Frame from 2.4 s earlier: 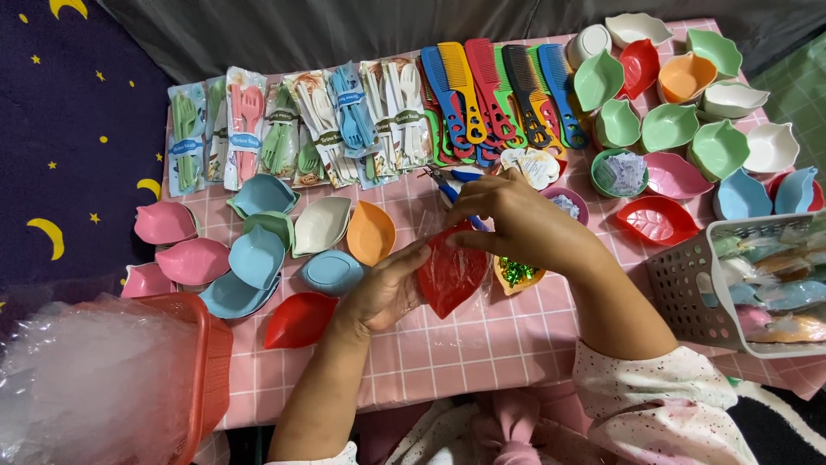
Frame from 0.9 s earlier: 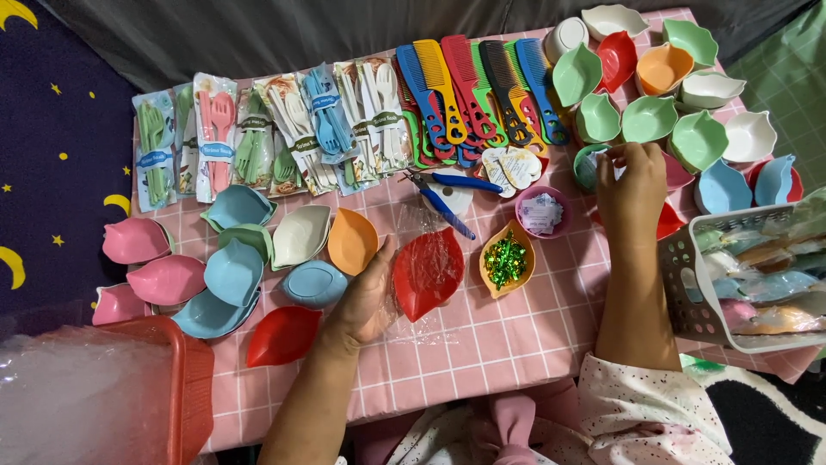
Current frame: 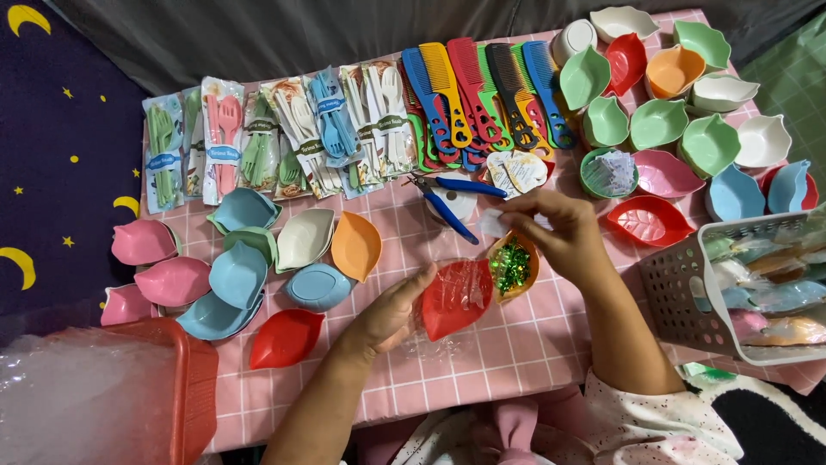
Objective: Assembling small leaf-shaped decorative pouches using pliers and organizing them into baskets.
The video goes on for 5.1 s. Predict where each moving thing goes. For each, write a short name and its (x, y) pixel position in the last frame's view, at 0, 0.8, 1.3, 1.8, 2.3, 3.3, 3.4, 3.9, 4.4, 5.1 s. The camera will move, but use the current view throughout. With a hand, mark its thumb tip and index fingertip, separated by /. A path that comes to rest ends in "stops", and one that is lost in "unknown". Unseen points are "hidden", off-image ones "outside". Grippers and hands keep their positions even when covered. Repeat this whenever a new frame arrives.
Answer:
red leaf dish in clear plastic bag: (456, 298) (450, 291) (453, 298) (445, 283) (437, 280) (438, 304) (439, 305) (436, 297) stops
small white paper label: (494, 223) (448, 299) (448, 302) (449, 285) (438, 287) (432, 308) (432, 310) (429, 302) (425, 297) (420, 307)
left hand: (433, 264)/(465, 260) (430, 257)/(464, 259) (439, 268)/(462, 254) (425, 251)/(448, 254) (411, 246)/(435, 234) (425, 256)/(455, 261) (431, 263)/(454, 261) (423, 255)/(426, 250) (418, 257)/(420, 251) (433, 263)/(434, 252)
right hand: (500, 220)/(498, 208) (474, 263)/(475, 256) (472, 262)/(471, 254) (476, 256)/(471, 229) (469, 250)/(467, 243) (440, 243)/(422, 238) (439, 236)/(423, 240) (428, 233)/(420, 247) (429, 248)/(423, 251) (429, 250)/(427, 253)

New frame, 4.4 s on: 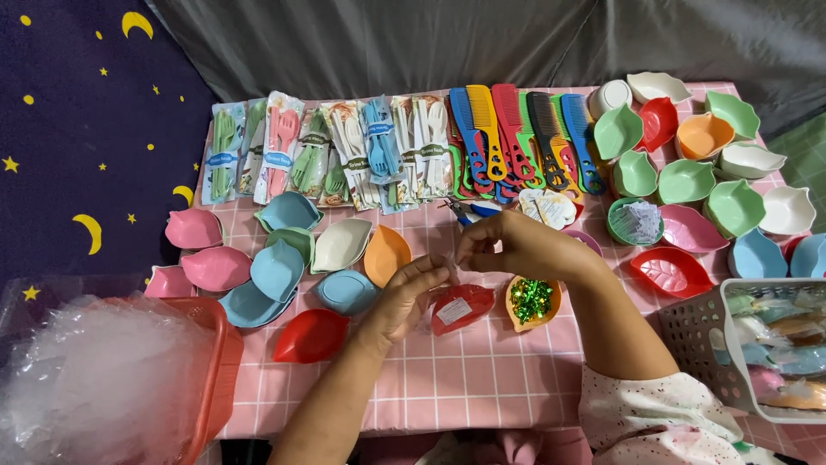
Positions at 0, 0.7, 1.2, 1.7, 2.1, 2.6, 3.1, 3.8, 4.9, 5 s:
red leaf dish in clear plastic bag: (461, 307) (458, 314) (454, 305) (464, 289) (470, 297) (462, 296) (449, 312) (451, 300) stops
small white paper label: (453, 311) (447, 320) (443, 312) (459, 295) (468, 304) (458, 301) (444, 323) (445, 304) stops
left hand: (449, 273)/(452, 269) (463, 281)/(465, 271) (435, 267)/(444, 264) (443, 268)/(444, 261) (445, 273)/(443, 262) (437, 268)/(435, 265) (429, 264)/(428, 266) (440, 269)/(433, 262) (432, 261)/(436, 263) (434, 260)/(437, 262)
right hand: (464, 265)/(457, 267) (463, 268)/(460, 270) (458, 266)/(455, 265) (459, 260)/(447, 261) (458, 258)/(446, 255) (459, 261)/(449, 252) (445, 273)/(440, 271) (447, 263)/(435, 262) (439, 259)/(442, 260) (437, 258)/(442, 260)

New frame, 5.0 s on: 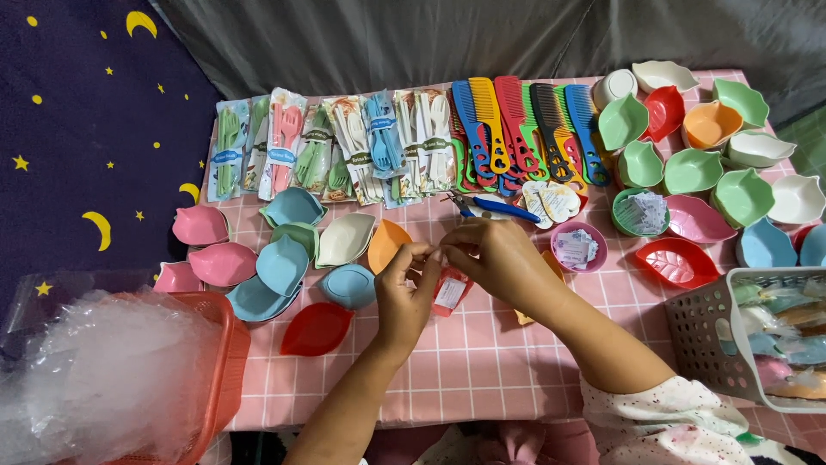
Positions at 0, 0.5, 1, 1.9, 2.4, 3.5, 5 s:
red leaf dish in clear plastic bag: (452, 291) (452, 276) (448, 299) (443, 281) (447, 286) hidden (396, 266)
small white paper label: (449, 293) (453, 277) (446, 311) (454, 295) (450, 300) hidden (389, 288)
blue-handled cutting pliers: (480, 209) (480, 209) (480, 209) (480, 209) (475, 219) (497, 271) (471, 263)
gold twist tie: hidden hidden hidden hidden hidden (465, 229) (441, 235)
left hand: (437, 253)/(440, 255) (443, 256)/(445, 244) (440, 257)/(457, 257) (413, 243)/(424, 245) (450, 247)/(458, 250) (457, 248)/(458, 252) (426, 230)/(428, 234)
right hand: (440, 251)/(444, 252) (444, 252)/(445, 250) (444, 246)/(443, 240) (431, 319)/(452, 247) (475, 252)/(493, 199) (492, 272)/(497, 279) (473, 283)/(480, 287)

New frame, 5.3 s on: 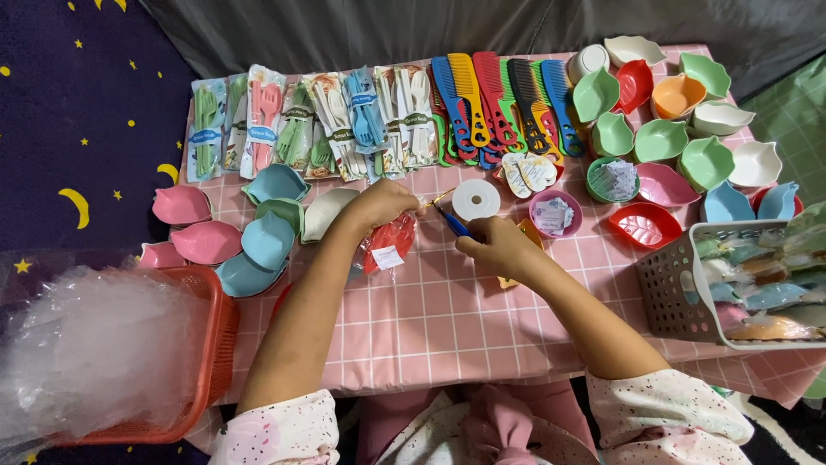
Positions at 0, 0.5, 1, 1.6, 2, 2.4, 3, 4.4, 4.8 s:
red leaf dish in clear plastic bag: (388, 243) (385, 242) (383, 241) (382, 239) (382, 241) (392, 240) (396, 240) (406, 235) (419, 237)
small white paper label: (387, 257) (383, 256) (380, 255) (380, 249) (379, 251) (392, 250) (396, 252) (410, 244) (425, 247)
blue-handled cutting pliers: (456, 223) (455, 223) (454, 227) (450, 228) (451, 225) (453, 222) (453, 220) (456, 190) (484, 182)
gold twist tie: (429, 201) (427, 202) (425, 203) (424, 203) (425, 201) (432, 200) (431, 199) (427, 188) (443, 190)
left hand: (423, 211)/(423, 217) (421, 213)/(419, 220) (420, 211)/(417, 219) (419, 204)/(413, 211) (421, 208)/(418, 214) (427, 205)/(430, 208) (428, 202)/(431, 204) (426, 191)/(431, 192) (439, 195)/(445, 198)
right hand: (457, 246)/(463, 250) (456, 246)/(463, 255) (454, 242)/(467, 236) (449, 246)/(463, 245) (450, 246)/(462, 247) (453, 242)/(460, 247) (448, 241)/(457, 242) (452, 215)/(482, 175) (451, 193)/(454, 178)

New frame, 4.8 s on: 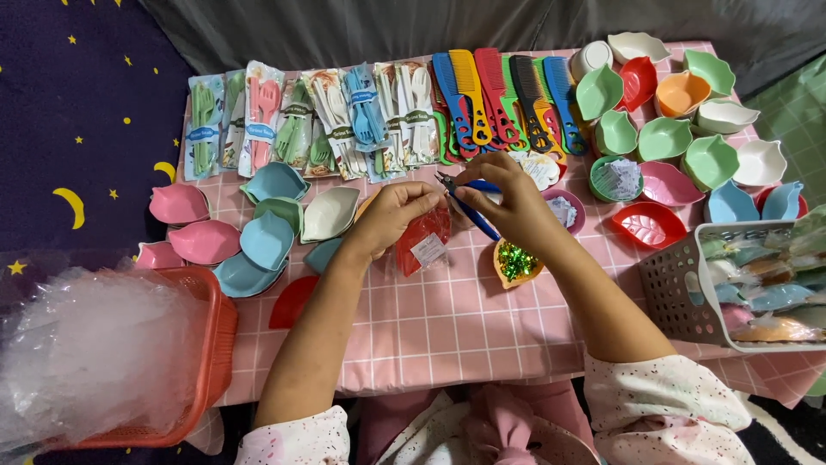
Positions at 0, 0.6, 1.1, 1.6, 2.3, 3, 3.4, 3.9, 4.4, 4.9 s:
red leaf dish in clear plastic bag: (422, 239) (435, 215) (464, 231) (459, 242) (452, 246) (449, 234) (449, 232) (458, 230) (445, 219) (414, 213)
small white paper label: (427, 249) (442, 219) (474, 236) (468, 252) (457, 255) (457, 239) (450, 232) (457, 235) (460, 225) (431, 221)
gold twist tie: (447, 191) (456, 177) (451, 187) (453, 195) (447, 199) (448, 200) (455, 200) (452, 194) (448, 187) hidden
left hand: (442, 196)/(448, 200) (438, 181)/(444, 179) (443, 187)/(449, 184) (449, 198)/(451, 185) (450, 206)/(450, 185) (443, 203)/(439, 197) (456, 207)/(453, 197) (463, 211)/(463, 203) (437, 191)/(436, 188) (377, 175)/(380, 181)
right hand: (454, 194)/(457, 179) (472, 167)/(466, 168) (460, 187)/(458, 189) (462, 191)/(457, 190) (454, 204)/(451, 200) (456, 202)/(455, 203) (459, 199)/(454, 200) (462, 199)/(457, 189) (457, 197)/(459, 179) (459, 214)/(453, 201)

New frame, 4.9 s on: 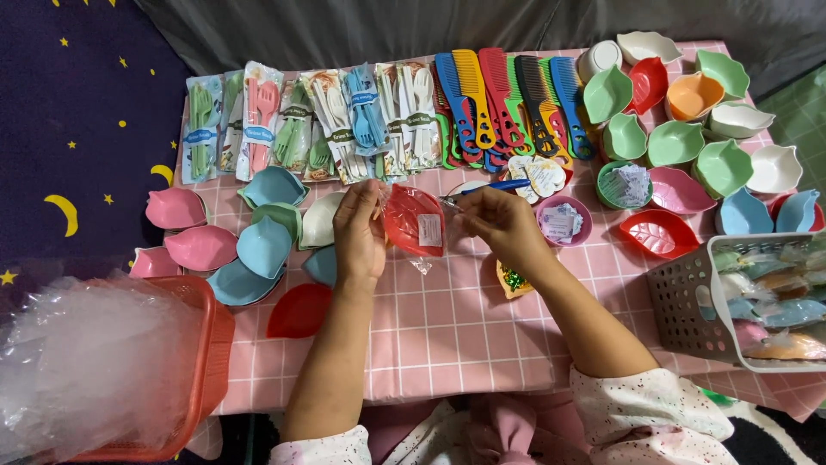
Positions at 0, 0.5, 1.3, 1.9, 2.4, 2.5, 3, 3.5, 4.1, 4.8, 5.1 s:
red leaf dish in clear plastic bag: (413, 222) (438, 229) (457, 259) (459, 269) (455, 241) (456, 243) (463, 245) (463, 250) (460, 249) (461, 233) (461, 234)
small white paper label: (430, 230) (442, 243) (464, 264) (463, 272) (460, 263) (460, 262) (457, 253) (458, 259) (453, 256) hidden hidden
left hand: (374, 183)/(377, 188) (417, 196)/(413, 196) (440, 218)/(432, 201) (463, 233)/(450, 210) (453, 224)/(453, 213) (453, 227)/(456, 217) (457, 224)/(460, 217) (459, 223)/(465, 218) (454, 221)/(459, 216) (436, 213)/(435, 213) (440, 214)/(438, 215)
right hand: (459, 223)/(453, 210) (420, 246)/(434, 193) (451, 216)/(450, 216) (462, 213)/(461, 216) (460, 214)/(460, 218) (461, 213)/(461, 217) (464, 210)/(461, 208) (472, 202)/(469, 196) (462, 208)/(459, 213) (439, 224)/(451, 218) (444, 224)/(454, 220)

